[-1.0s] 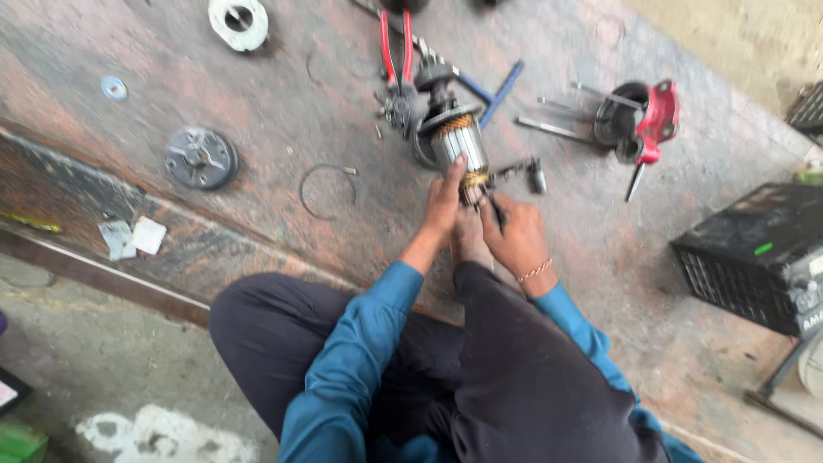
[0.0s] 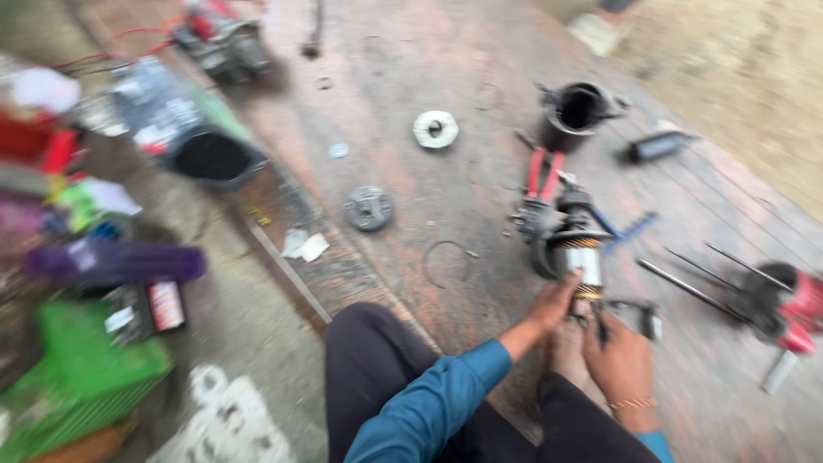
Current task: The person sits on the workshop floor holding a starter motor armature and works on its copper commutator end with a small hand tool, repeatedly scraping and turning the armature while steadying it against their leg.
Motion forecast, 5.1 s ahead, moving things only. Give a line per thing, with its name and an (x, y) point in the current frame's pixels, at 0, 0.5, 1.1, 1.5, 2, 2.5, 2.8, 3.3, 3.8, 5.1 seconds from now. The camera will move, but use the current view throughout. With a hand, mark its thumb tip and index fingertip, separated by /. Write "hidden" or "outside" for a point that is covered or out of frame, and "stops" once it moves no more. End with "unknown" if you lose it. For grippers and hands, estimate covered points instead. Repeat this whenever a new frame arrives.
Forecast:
small dark scraping tool: (601, 327) (603, 323) (611, 323) (611, 329) (599, 316) (610, 344) (601, 352) stops
left hand: (580, 268)/(590, 290) (582, 267)/(592, 292) (587, 269)/(598, 298) (585, 266)/(598, 290) (574, 258)/(595, 281) (570, 272)/(584, 276) (566, 281)/(588, 303) stops
right hand: (587, 324)/(596, 319) (589, 321)/(601, 318) (598, 322)/(609, 319) (597, 318)/(608, 312) (592, 310)/(600, 305) (598, 334)/(598, 343) (594, 347)/(596, 340) (589, 352)/(594, 358) stops

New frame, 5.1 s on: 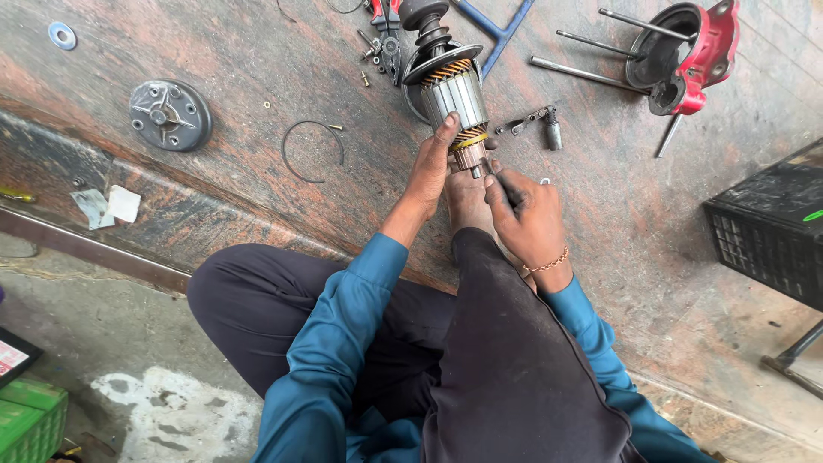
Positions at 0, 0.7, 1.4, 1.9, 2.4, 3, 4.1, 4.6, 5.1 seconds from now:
small dark scraping tool: (502, 185) (490, 177) (488, 185) (486, 183) (502, 196) (493, 191) (485, 175) stops
left hand: (448, 118)/(485, 132) (446, 118)/(480, 132) (443, 119)/(473, 132) (442, 119)/(475, 132) (437, 122)/(478, 131) (426, 123)/(482, 133) (443, 122)/(481, 130) stops
right hand: (490, 182)/(495, 194) (481, 176)/(488, 182) (476, 180)/(483, 183) (474, 189)/(480, 193) (487, 196)/(486, 199) (483, 191)/(478, 203) (482, 189)/(494, 182) (483, 186)/(495, 192) (490, 187)/(497, 186)

